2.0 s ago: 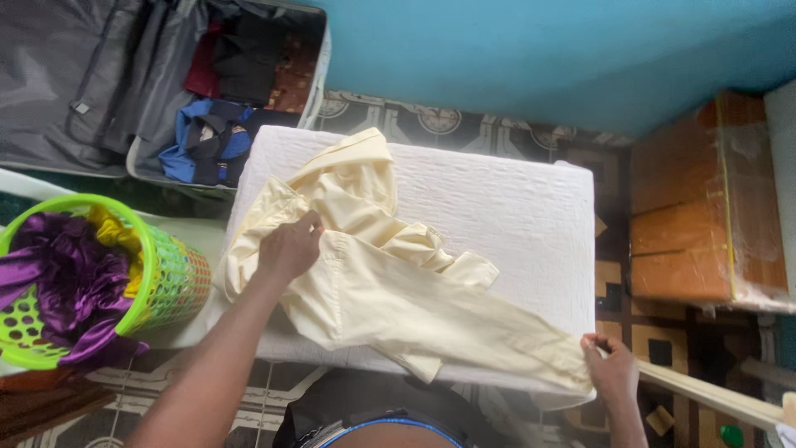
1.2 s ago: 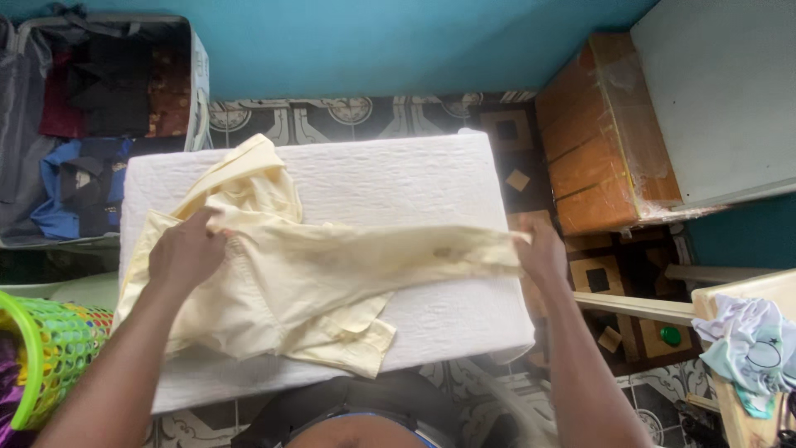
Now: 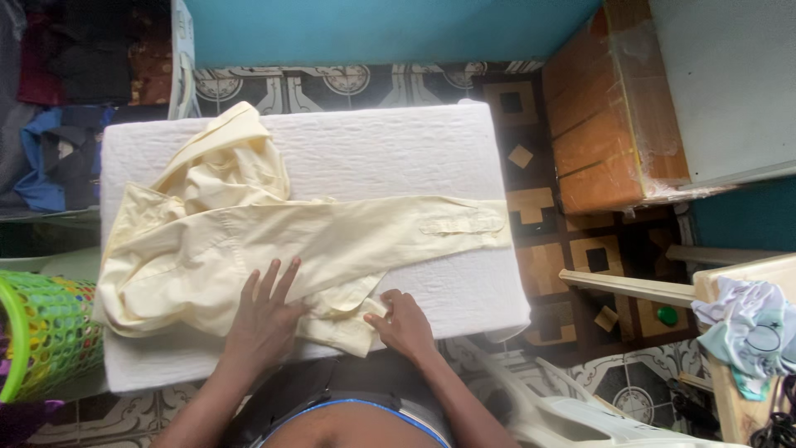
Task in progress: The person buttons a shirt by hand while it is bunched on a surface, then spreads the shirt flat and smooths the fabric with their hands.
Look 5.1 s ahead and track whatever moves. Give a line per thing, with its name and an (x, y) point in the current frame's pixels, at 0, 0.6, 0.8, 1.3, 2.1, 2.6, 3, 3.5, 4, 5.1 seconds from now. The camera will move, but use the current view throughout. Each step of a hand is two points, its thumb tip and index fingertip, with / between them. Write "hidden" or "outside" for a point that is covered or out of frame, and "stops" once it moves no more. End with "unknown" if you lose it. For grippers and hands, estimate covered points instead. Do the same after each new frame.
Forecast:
cream long-sleeved shirt: (255, 243) (260, 244) (243, 240) (256, 239) (259, 245) (257, 245) (257, 245) (261, 239) (286, 241) (306, 245)
left hand: (298, 319)/(308, 306) (310, 306)/(307, 285) (268, 268)/(266, 263) (237, 244)/(230, 230) (335, 336)/(314, 273) (283, 347)/(280, 332) (136, 355)/(123, 351) (124, 283)/(103, 287) (283, 271)/(282, 241) (240, 273)/(212, 243)
right hand: (370, 316)/(385, 298) (371, 317)/(375, 315) (373, 319)/(378, 320) (474, 301)/(478, 296) (449, 297)/(453, 285) (441, 289)/(446, 285) (415, 266)/(420, 260) (361, 218)/(358, 213) (294, 253)/(293, 265) (359, 238)/(347, 216)

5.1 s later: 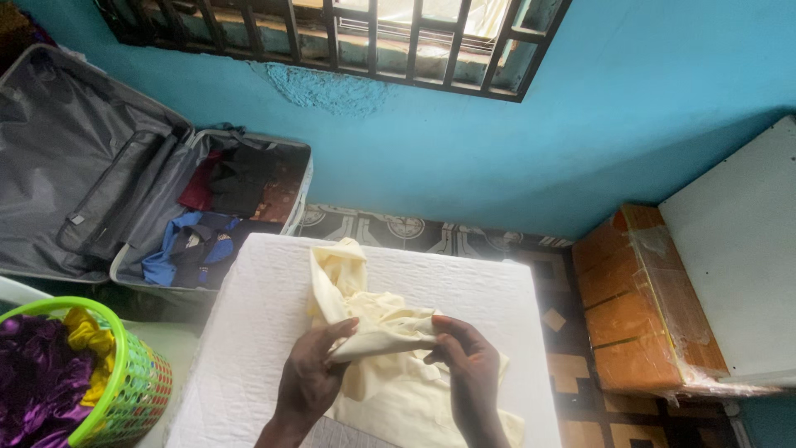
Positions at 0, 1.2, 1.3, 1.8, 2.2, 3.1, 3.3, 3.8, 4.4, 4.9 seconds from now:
cream long-sleeved shirt: (386, 342) (385, 356) (391, 355) (381, 357) (370, 359) (359, 358) (363, 353) (373, 353) (385, 354) (386, 355)
left hand: (354, 346)/(347, 318) (383, 303)/(366, 292) (399, 344)/(387, 303) (365, 328)/(378, 329) (293, 324)/(332, 317) (306, 337)/(298, 331) (300, 331)/(295, 327) (378, 346)/(366, 332) (385, 338)/(373, 336) (385, 338)/(378, 335)
right hand: (442, 339)/(435, 320) (392, 354)/(378, 345) (400, 347)/(384, 342) (384, 379)/(374, 345) (408, 340)/(398, 333) (384, 329)/(384, 328) (382, 331)/(383, 330) (377, 351)/(379, 346) (386, 363)/(384, 353) (382, 363)/(380, 352)

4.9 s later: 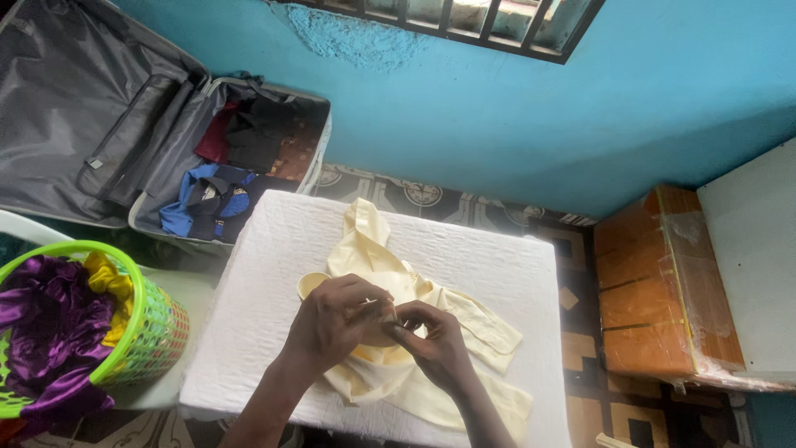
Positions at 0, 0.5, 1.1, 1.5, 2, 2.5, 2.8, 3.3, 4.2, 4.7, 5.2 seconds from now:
cream long-sleeved shirt: (392, 321) (384, 317) (355, 323) (368, 326) (377, 331) (365, 325) (360, 322) (359, 321) (365, 325) (356, 324) (350, 325)
left hand: (392, 307)/(384, 302) (368, 297)/(376, 297) (320, 256)/(321, 249) (328, 260)/(326, 254) (367, 315)/(359, 306) (336, 305)/(338, 300) (322, 316)/(329, 306) (311, 314)/(316, 309) (324, 363)/(328, 353) (311, 319)/(313, 304) (288, 318)/(295, 302)
right hand: (387, 330)/(385, 319) (378, 321)/(385, 312) (366, 330)/(372, 315) (366, 322)/(378, 305) (376, 322)/(386, 306) (359, 340)/(357, 319) (346, 357)/(345, 315) (334, 339)/(330, 324) (376, 325)/(356, 283) (353, 333)/(359, 319) (333, 333)/(338, 320)

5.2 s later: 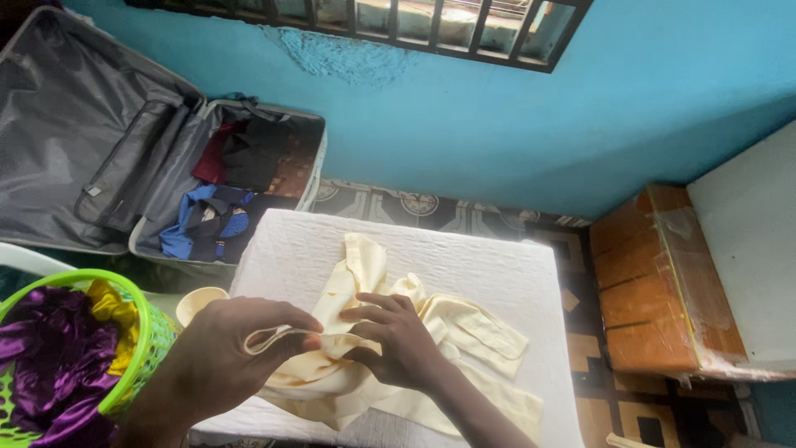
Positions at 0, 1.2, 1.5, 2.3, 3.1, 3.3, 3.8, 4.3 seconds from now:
cream long-sleeved shirt: (367, 346) (324, 341) (334, 322) (366, 339) (372, 351) (374, 347) (383, 338) (396, 340)
left hand: (310, 343)/(315, 328) (171, 326)/(192, 300) (161, 282)/(164, 267) (265, 269)/(267, 256) (320, 317)/(320, 303) (315, 303)/(314, 289) (314, 261)/(310, 249) (336, 278)/(331, 260)
right hand: (349, 354)/(353, 340) (414, 326)/(416, 315) (475, 304)/(476, 300) (484, 362)/(480, 357) (371, 356)/(378, 344) (380, 354)/(387, 334) (408, 338)/(411, 340) (399, 352)/(398, 341)

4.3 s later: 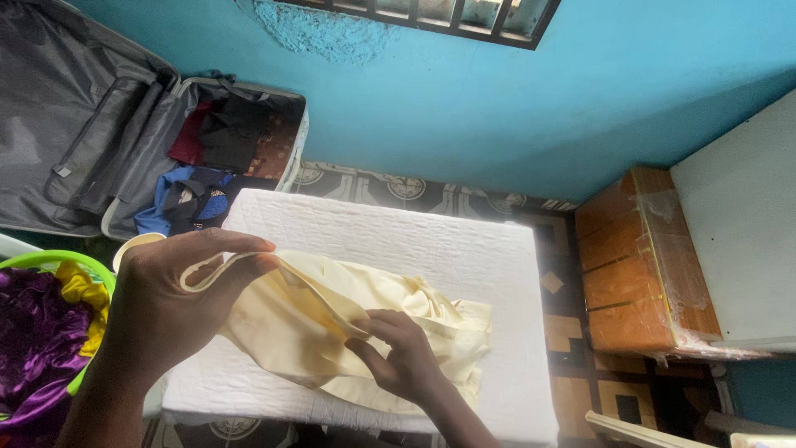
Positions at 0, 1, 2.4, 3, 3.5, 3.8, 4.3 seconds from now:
cream long-sleeved shirt: (342, 330) (285, 306) (343, 348) (348, 346) (350, 345) (330, 335) (361, 278)
left hand: (268, 263)/(262, 244) (139, 224)/(130, 215) (325, 302)/(326, 287) (280, 282)/(279, 267) (280, 309)/(275, 275) (207, 264)/(190, 254) (315, 113)/(304, 81)
right hand: (352, 341)/(352, 330) (402, 316)/(415, 311) (377, 358)/(397, 355) (430, 363)/(426, 357) (478, 349)/(464, 327) (533, 376)/(522, 357) (460, 417)/(457, 405)

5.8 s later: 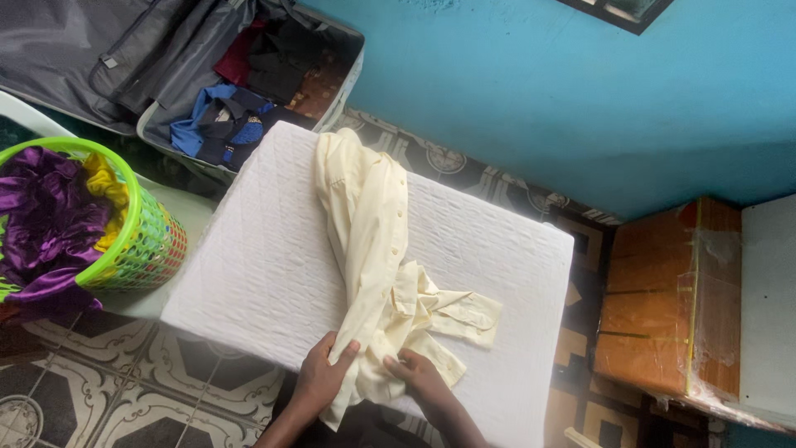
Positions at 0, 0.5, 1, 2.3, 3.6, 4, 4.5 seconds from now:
cream long-sleeved shirt: (379, 274) (376, 259) (384, 251) (387, 257) (383, 236) (392, 232) (393, 234)
left hand: (356, 343)/(353, 342) (342, 333)/(352, 333) (354, 320)/(351, 311) (391, 210)/(387, 208) (397, 243)/(389, 247) (382, 265)/(381, 265) (387, 265)/(387, 264)
right hand: (386, 360)/(381, 362) (388, 341)/(413, 336) (375, 314)/(376, 320) (433, 233)/(440, 237) (407, 242)/(412, 245) (388, 268)/(395, 270) (389, 270)/(389, 274)

